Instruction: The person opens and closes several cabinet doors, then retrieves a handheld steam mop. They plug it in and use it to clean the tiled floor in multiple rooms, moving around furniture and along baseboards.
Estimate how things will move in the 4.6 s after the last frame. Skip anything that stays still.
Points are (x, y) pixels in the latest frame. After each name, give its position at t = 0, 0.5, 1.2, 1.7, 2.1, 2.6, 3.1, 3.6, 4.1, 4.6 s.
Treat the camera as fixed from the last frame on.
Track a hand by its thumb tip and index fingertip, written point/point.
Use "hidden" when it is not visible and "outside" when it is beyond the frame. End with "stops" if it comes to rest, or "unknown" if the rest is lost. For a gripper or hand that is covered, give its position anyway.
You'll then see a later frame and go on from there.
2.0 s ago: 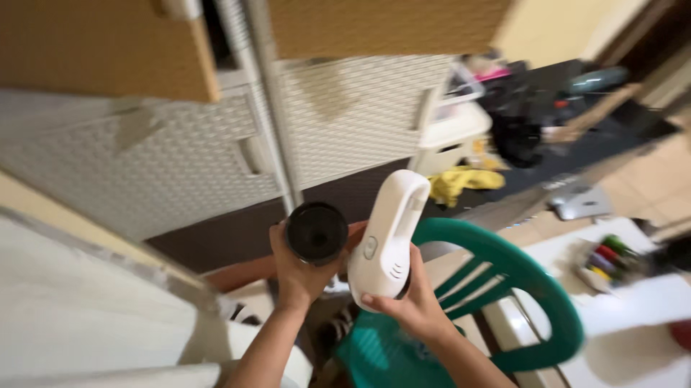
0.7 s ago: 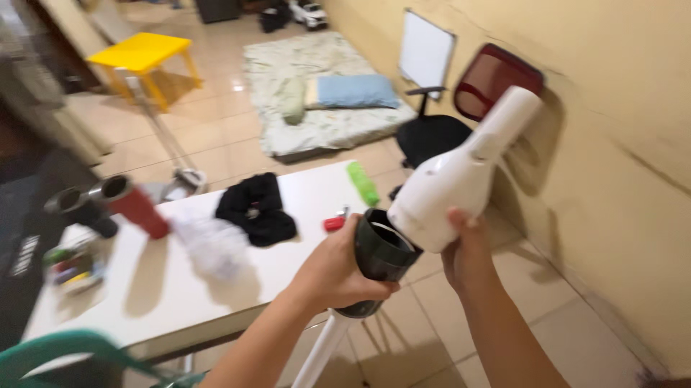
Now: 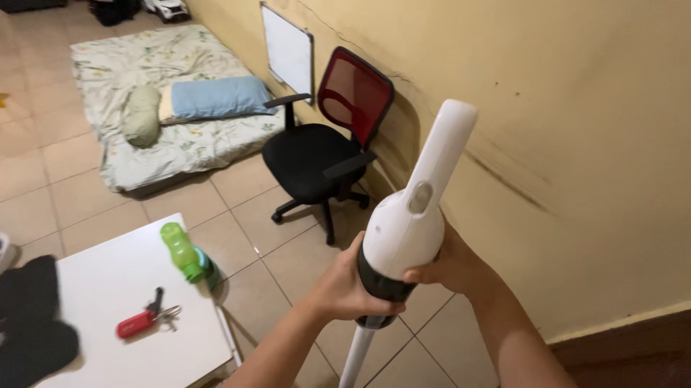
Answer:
white handheld vacuum body: (416, 210) (380, 118) (289, 53) (202, 29) (150, 36) (91, 80) (19, 106) outside outside outside
vacuum wand with dark dust cup and floor head: (373, 313) (343, 195) (269, 107) (207, 78) (127, 57) (43, 89) outside outside outside outside
left hand: (402, 309)/(392, 233) (377, 174)/(353, 137) (290, 91)/(270, 67) (220, 60)/(191, 46) (153, 71)/(133, 45) (77, 97)/(57, 83) (4, 110)/(4, 114) outside outside outside
right hand: (406, 274)/(405, 204) (348, 159)/(375, 119) (274, 85)/(278, 64) outside (132, 24)/(142, 16) (74, 67)/(98, 76) (9, 89)/(8, 100) outside outside outside

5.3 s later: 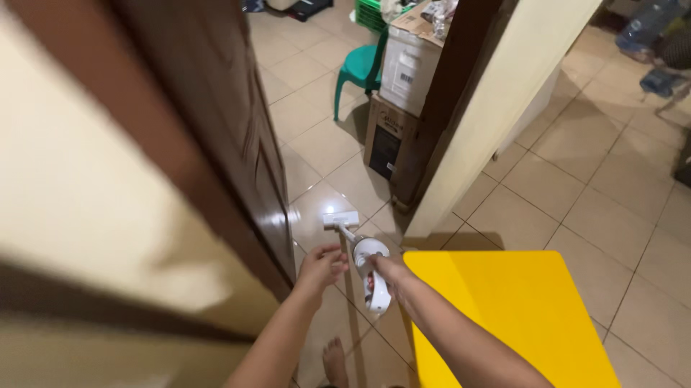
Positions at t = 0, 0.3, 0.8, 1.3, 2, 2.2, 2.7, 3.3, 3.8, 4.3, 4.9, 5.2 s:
white handheld vacuum body: (373, 269) (364, 193) (356, 105) (329, 47) (314, 10) outside outside outside outside outside outside outside
vacuum wand with dark dust cup and floor head: (350, 235) (347, 163) (337, 88) (314, 36) outside outside outside outside outside outside outside outside
left hand: (333, 255)/(338, 249) (340, 162)/(343, 159) (317, 91)/(320, 91) outside outside outside outside outside outside outside outside outside
right hand: (370, 256)/(366, 266) (361, 189)/(360, 187) (350, 96)/(356, 99) (325, 39)/(328, 45) (317, 0)/(320, 11) outside outside outside outside outside outside outside

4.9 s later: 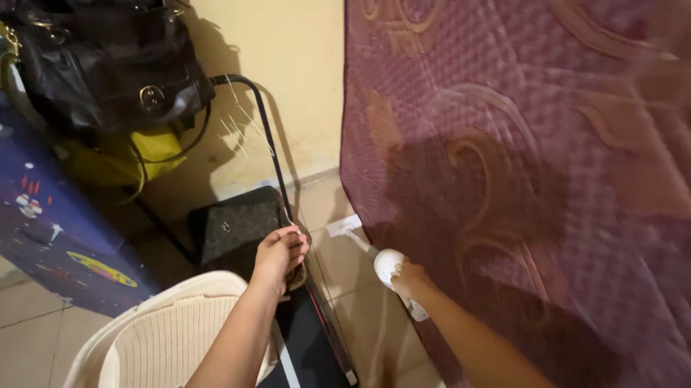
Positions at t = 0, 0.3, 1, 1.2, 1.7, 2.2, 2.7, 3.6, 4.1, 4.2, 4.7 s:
white handheld vacuum body: (394, 275) (377, 210) (368, 185) (357, 189) (345, 187) (349, 187) (373, 184) (378, 180) (377, 170) (379, 173) (389, 172)
vacuum wand with dark dust cup and floor head: (363, 245) (348, 187) (341, 166) (327, 170) (316, 171) (321, 170) (346, 166) (350, 167) (347, 158) (349, 159) (358, 166)
left hand: (292, 236)/(295, 228) (294, 189)/(296, 183) (307, 158)/(308, 155) (305, 160)/(306, 158) (290, 169)/(292, 166) (291, 171)/(293, 168) (312, 167)/(315, 164) (314, 163)/(317, 160) (307, 172)/(310, 168) (308, 173)/(311, 169) (309, 177)/(310, 172)
right hand: (394, 276)/(404, 259) (375, 211)/(383, 200) (365, 178)/(371, 182) (355, 182)/(362, 180) (341, 179)/(345, 186) (348, 180)/(350, 169) (373, 181)/(379, 169) (378, 170)/(381, 171) (376, 164)/(380, 160) (376, 169)/(378, 159) (385, 164)/(381, 163)

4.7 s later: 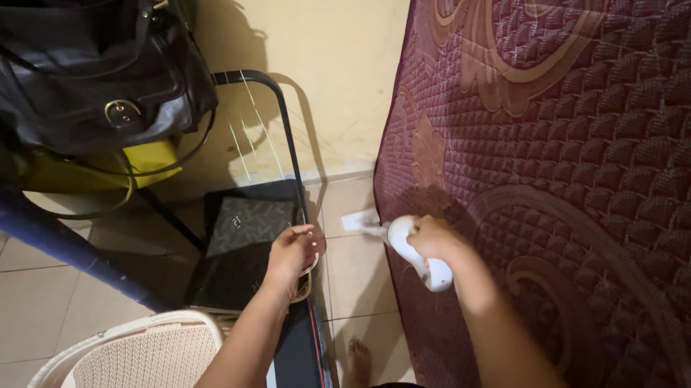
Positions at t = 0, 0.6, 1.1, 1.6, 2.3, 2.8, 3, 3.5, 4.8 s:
white handheld vacuum body: (415, 248) (366, 233) (355, 240) (375, 312) outside outside outside (396, 353) outside
vacuum wand with dark dust cup and floor head: (376, 230) (343, 203) (326, 212) (335, 277) outside outside outside (370, 302) outside
left hand: (308, 238)/(312, 228) (283, 230)/(288, 221) (281, 249)/(288, 239) (283, 311)/(290, 299) outside outside outside (280, 362)/(291, 349) outside
right hand: (411, 240)/(408, 229) (363, 227)/(367, 210) (350, 232)/(357, 215) (375, 306)/(381, 288) outside outside outside (392, 360)/(397, 331) outside

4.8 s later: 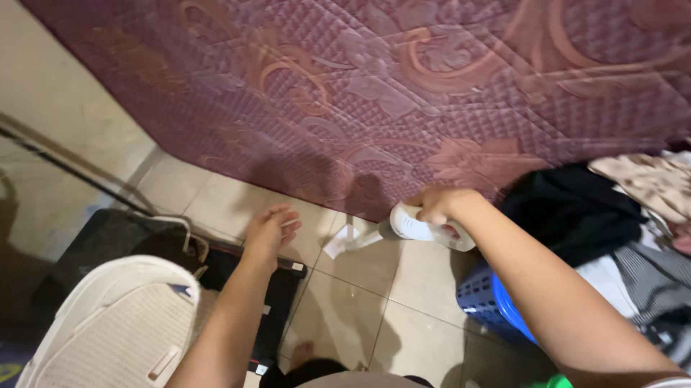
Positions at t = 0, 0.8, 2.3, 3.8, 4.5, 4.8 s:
white handheld vacuum body: (423, 224) (412, 277) outside (493, 283) (337, 236) (279, 224)
vacuum wand with dark dust cup and floor head: (367, 238) (359, 257) (452, 337) (431, 276) (292, 229) (241, 216)
left hand: (283, 214)/(289, 207) (334, 218)/(343, 214) (384, 295)/(395, 293) (352, 270)/(354, 260) (220, 236)/(224, 228) (161, 225)/(165, 215)
right hand: (418, 221)/(400, 204) (419, 276)/(409, 250) outside/(481, 367) (521, 303)/(481, 267) (353, 250)/(334, 219) (294, 230)/(283, 204)

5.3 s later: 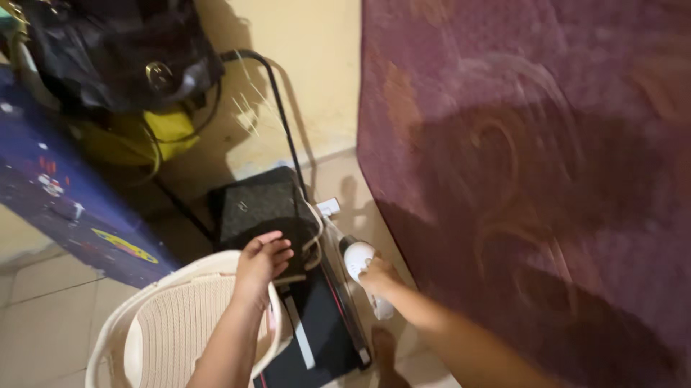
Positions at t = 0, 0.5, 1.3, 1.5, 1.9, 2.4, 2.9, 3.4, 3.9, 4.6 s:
white handheld vacuum body: (365, 272) (362, 189) (386, 199) (414, 222) (479, 323) outside outside outside outside outside
vacuum wand with dark dust cup and floor head: (337, 234) (340, 175) (351, 185) (371, 215) (418, 311) outside outside outside outside outside
left hand: (273, 243)/(279, 233) (288, 182)/(292, 176) (297, 190)/(301, 183) (308, 214)/(314, 206) (321, 295)/(327, 286) outside outside outside outside outside
right hand: (360, 271)/(375, 252) (362, 188)/(365, 174) (390, 197)/(382, 176) (414, 216)/(406, 198) (482, 318)/(470, 282) outside outside outside outside outside

